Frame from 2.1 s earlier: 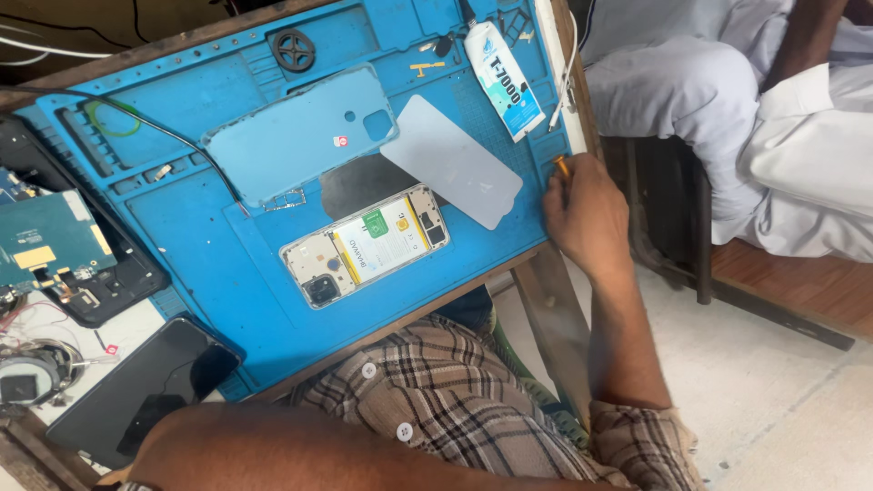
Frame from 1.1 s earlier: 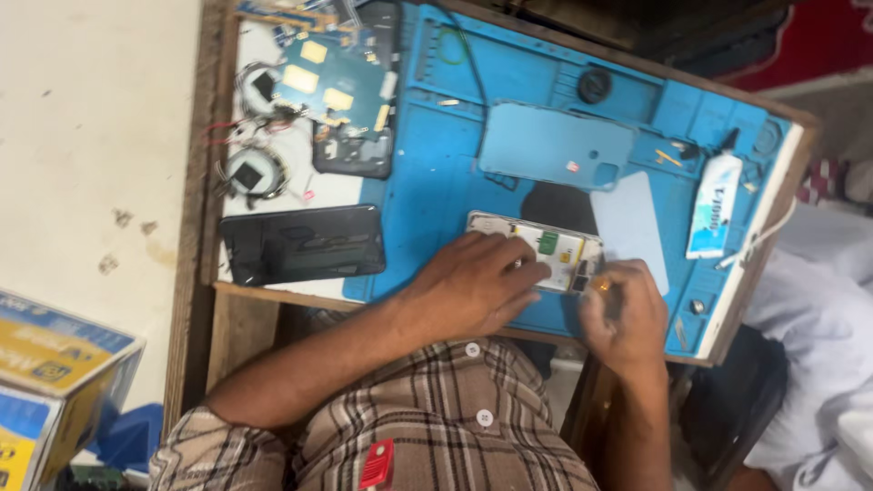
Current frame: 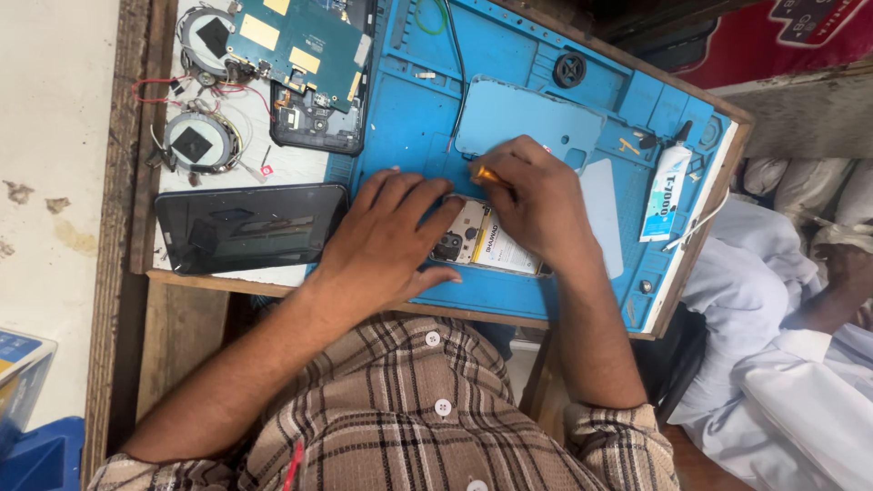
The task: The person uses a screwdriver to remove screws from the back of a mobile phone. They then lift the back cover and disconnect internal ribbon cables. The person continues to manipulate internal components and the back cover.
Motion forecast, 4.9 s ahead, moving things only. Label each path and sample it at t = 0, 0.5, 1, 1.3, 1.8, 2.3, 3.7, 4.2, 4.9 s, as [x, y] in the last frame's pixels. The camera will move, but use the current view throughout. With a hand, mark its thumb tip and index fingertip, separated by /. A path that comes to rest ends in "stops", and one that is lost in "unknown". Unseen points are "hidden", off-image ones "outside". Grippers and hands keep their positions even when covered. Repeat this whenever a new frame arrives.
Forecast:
orange precision screwdriver: [491, 177] [462, 179] [672, 182] [620, 255] [587, 260] [578, 264] [628, 272] [625, 269] [640, 268]
left hand: [455, 281]/[456, 199] [455, 278]/[458, 214] [489, 280]/[511, 216] [532, 281]/[571, 226] [540, 255]/[563, 236] [546, 266]/[562, 238] [539, 280]/[570, 237] [535, 274]/[575, 235] [540, 274]/[574, 229]
right hand: [485, 182]/[476, 168] [472, 188]/[476, 177] [664, 183]/[662, 188] [616, 261]/[617, 257] [577, 255]/[583, 246] [576, 258]/[580, 246] [600, 265]/[657, 284] [599, 262]/[655, 283] [618, 263]/[675, 281]

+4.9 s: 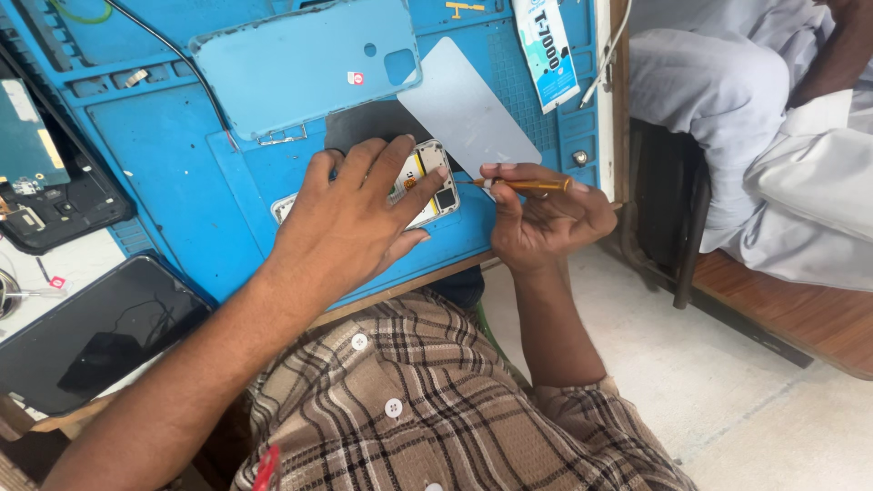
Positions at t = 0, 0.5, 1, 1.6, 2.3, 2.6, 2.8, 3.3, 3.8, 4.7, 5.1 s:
orange precision screwdriver: [521, 184] [528, 201] [519, 205] [523, 205] [523, 194] [516, 199] [515, 200] [507, 193] [505, 178] [501, 185] [490, 186]
left hand: [423, 237]/[434, 171] [437, 217]/[438, 176] [451, 209]/[445, 197] [449, 207]/[448, 196] [454, 216]/[455, 167] [453, 216]/[456, 160] [453, 217]/[456, 157] [452, 218]/[455, 142] [439, 241]/[436, 127] [434, 245]/[428, 134] [434, 242]/[426, 148]
right hand: [498, 187]/[562, 184] [514, 197]/[577, 201] [510, 203]/[567, 210] [511, 201]/[568, 208] [507, 193]/[561, 201] [498, 195]/[548, 205] [495, 197]/[545, 206] [471, 206]/[527, 204] [460, 212]/[547, 181] [464, 194]/[541, 178] [465, 195]/[522, 176]

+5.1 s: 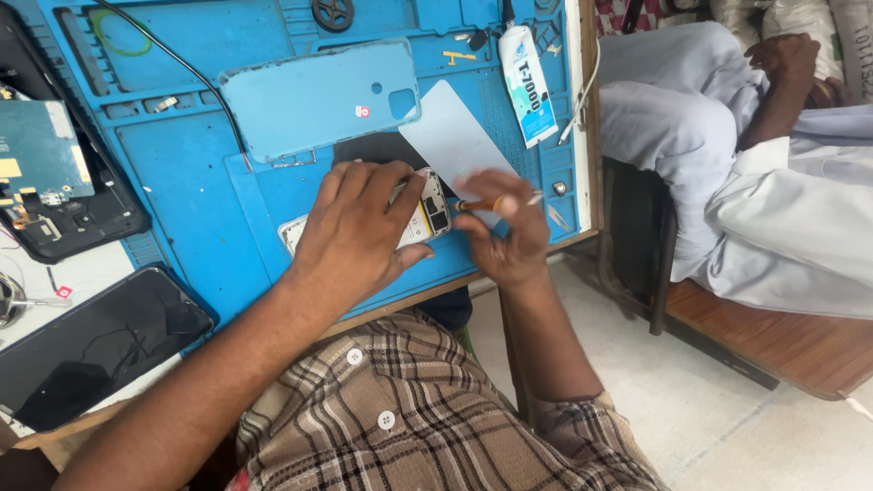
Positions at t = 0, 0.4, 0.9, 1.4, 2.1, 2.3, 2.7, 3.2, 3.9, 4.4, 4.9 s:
orange precision screwdriver: [477, 206] [483, 197] [472, 206] [476, 199] [324, 198] [315, 196] [299, 201] [298, 199] [376, 207] [360, 253] [358, 257]
left hand: [426, 260]/[419, 173] [425, 257]/[415, 175] [363, 304]/[333, 228] [317, 308]/[279, 224] [315, 308]/[263, 221] [315, 308]/[260, 220] [317, 306]/[259, 226] [309, 308]/[264, 233] [309, 303]/[284, 239] [302, 301]/[262, 221] [303, 302]/[262, 223]
right hand: [454, 215]/[505, 195] [450, 220]/[515, 198] [449, 229]/[512, 204] [449, 210]/[509, 189] [323, 198]/[295, 191] [321, 197]/[292, 183] [310, 188]/[300, 177] [317, 181]/[314, 174] [376, 212]/[380, 199] [363, 249]/[345, 240] [365, 248]/[341, 240]

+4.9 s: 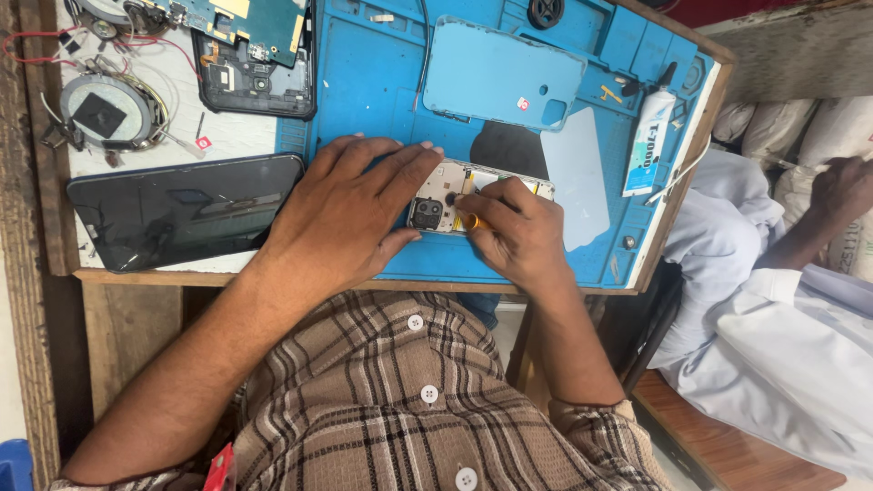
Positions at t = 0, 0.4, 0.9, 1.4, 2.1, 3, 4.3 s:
orange precision screwdriver: [467, 221] [517, 209] [547, 183] [546, 200] [545, 200] [462, 228] [445, 219]
left hand: [413, 238]/[430, 151] [412, 243]/[427, 156] [409, 244]/[427, 158] [410, 242]/[427, 164] [407, 237]/[423, 166] [407, 242]/[419, 159] [401, 245]/[412, 151]
right hand: [474, 217]/[462, 199] [497, 207]/[496, 199] [540, 194]/[536, 183] [531, 210]/[616, 192] [532, 201]/[605, 196] [450, 211]/[456, 200] [455, 204]/[434, 169]

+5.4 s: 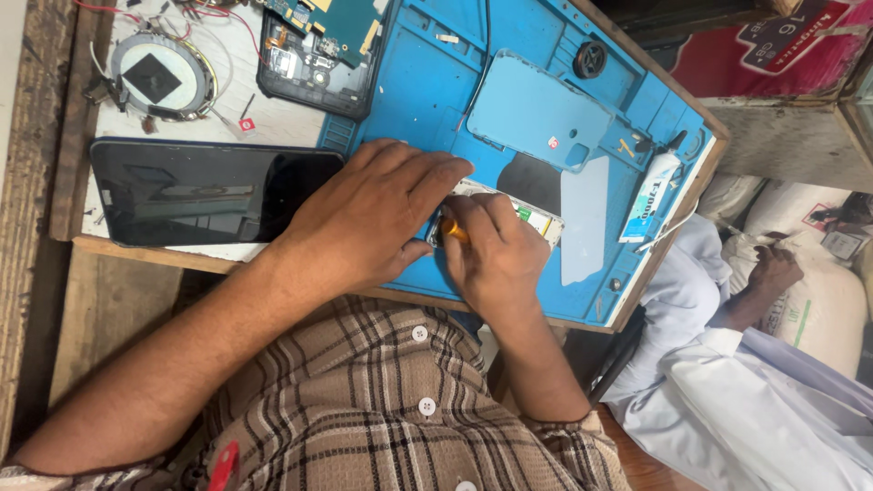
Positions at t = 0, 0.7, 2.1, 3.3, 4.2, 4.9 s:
orange precision screwdriver: [454, 230] [482, 193] [479, 190] [557, 195] [555, 208] [551, 228]
left hand: [424, 253]/[459, 165] [437, 224]/[446, 186] [421, 207]/[429, 186] [472, 196]/[458, 178] [471, 190]/[461, 182] [457, 263]/[479, 162]
right hand: [449, 226]/[453, 201] [468, 191]/[473, 184] [466, 194]/[469, 170] [534, 194]/[554, 179] [516, 203]/[537, 186] [516, 225]/[608, 226]

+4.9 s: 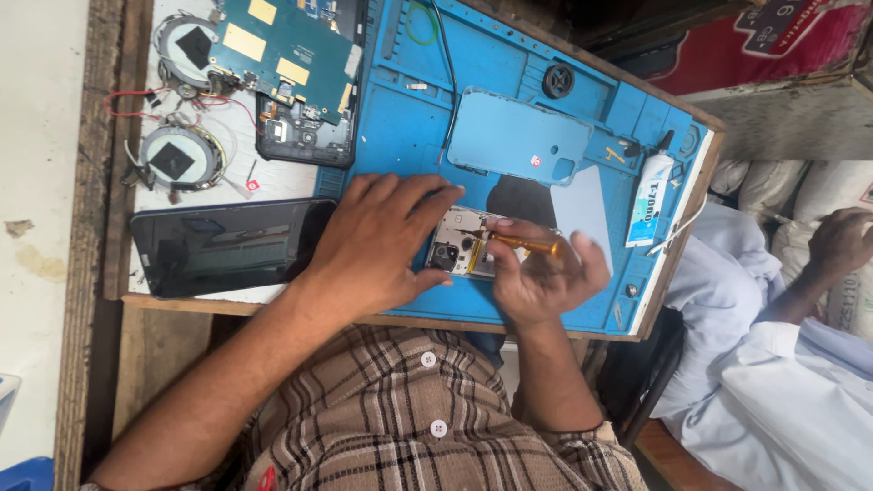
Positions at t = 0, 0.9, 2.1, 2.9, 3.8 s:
orange precision screwdriver: [516, 241] [483, 242] [484, 237] hidden [651, 236]
opened phone with exposed battery: [488, 248] [490, 248] [489, 248] [495, 251] [573, 282]
left hand: [445, 283]/[451, 190] [433, 281]/[442, 201] [429, 280]/[440, 199] [431, 282]/[453, 197] [570, 240]/[581, 220]
right hand: [492, 242]/[572, 234] [452, 250]/[491, 238] [456, 247]/[505, 238] [595, 216]/[610, 179] [595, 314]/[522, 238]

